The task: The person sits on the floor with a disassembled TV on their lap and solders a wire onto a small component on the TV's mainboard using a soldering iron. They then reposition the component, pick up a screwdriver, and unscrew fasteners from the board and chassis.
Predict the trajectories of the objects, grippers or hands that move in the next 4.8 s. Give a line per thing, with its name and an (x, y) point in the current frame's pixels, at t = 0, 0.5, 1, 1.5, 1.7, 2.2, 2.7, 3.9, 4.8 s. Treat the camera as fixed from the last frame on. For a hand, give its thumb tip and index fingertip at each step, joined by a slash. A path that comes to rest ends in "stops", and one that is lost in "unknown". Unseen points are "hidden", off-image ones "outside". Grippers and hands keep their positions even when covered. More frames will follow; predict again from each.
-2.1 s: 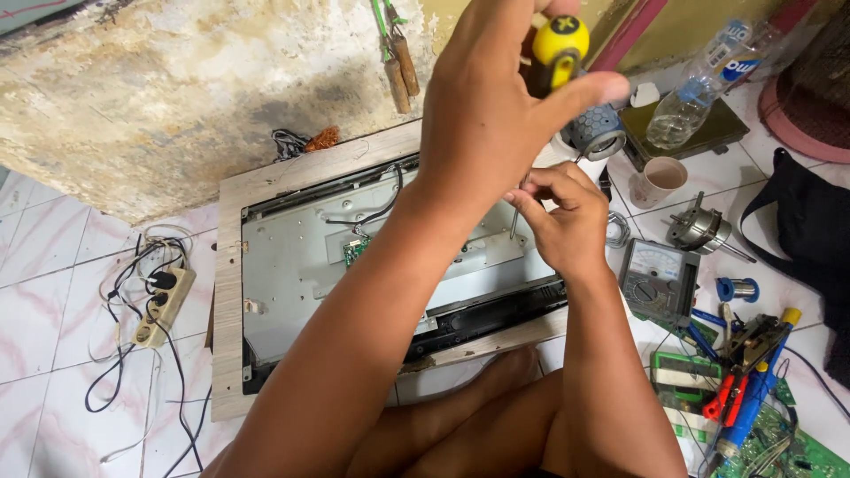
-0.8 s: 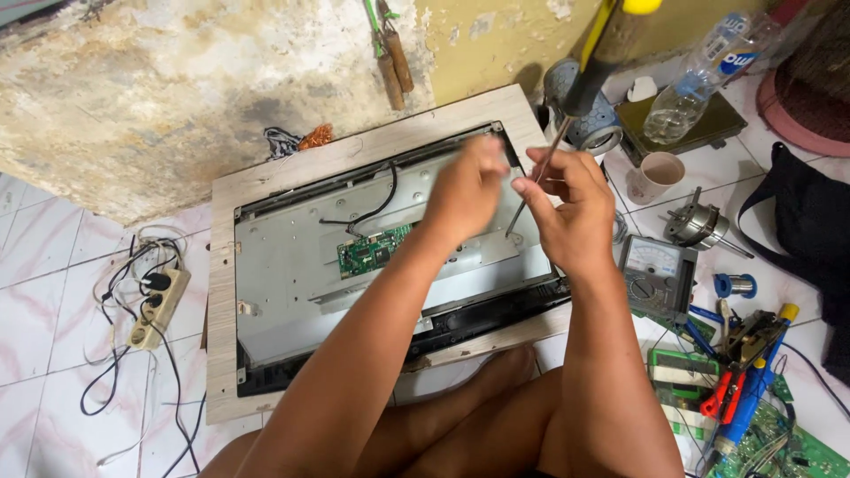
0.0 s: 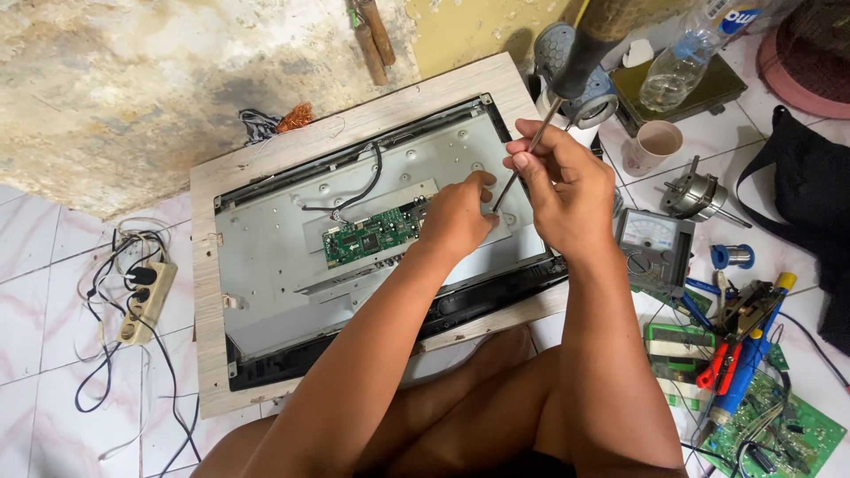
long screwdriver with yellow and black handle: (556, 105) (628, 97) (635, 123) (557, 170) (531, 185) (478, 217) (413, 220) (185, 222) (302, 185)
left hand: (492, 219)/(490, 183) (481, 193)/(479, 174) (277, 232)/(261, 213) (300, 276)/(296, 254) (298, 274)/(294, 254) (294, 267)/(286, 247) (297, 269)/(292, 251) (314, 279)/(309, 272) (330, 275)/(330, 269)
right hand: (521, 155)/(521, 126) (558, 140)/(566, 112) (614, 133)/(633, 109) unknown

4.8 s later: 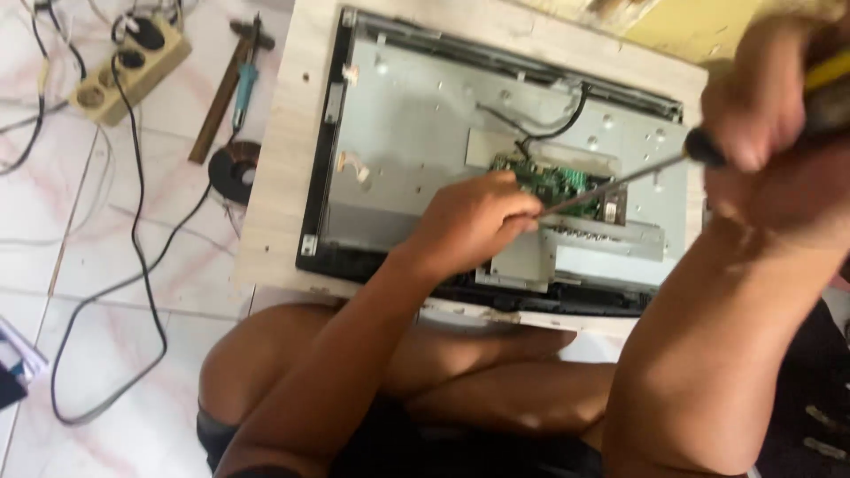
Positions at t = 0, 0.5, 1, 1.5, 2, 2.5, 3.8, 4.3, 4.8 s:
long screwdriver with yellow and black handle: (693, 149) (718, 190) (743, 192) (757, 172) (748, 157) (753, 161) (728, 149) (761, 179) (726, 167)
left hand: (533, 224)/(531, 215) (493, 180)/(506, 160) (481, 185)/(499, 165) (488, 183)/(507, 163) (483, 174)/(502, 157) (478, 187)/(498, 171) (477, 194)/(499, 176) (525, 203)/(541, 200) (579, 229)/(598, 207)
right hand: (842, 80)/(818, 140) outside outside outside outside/(824, 132) outside outside outside outside

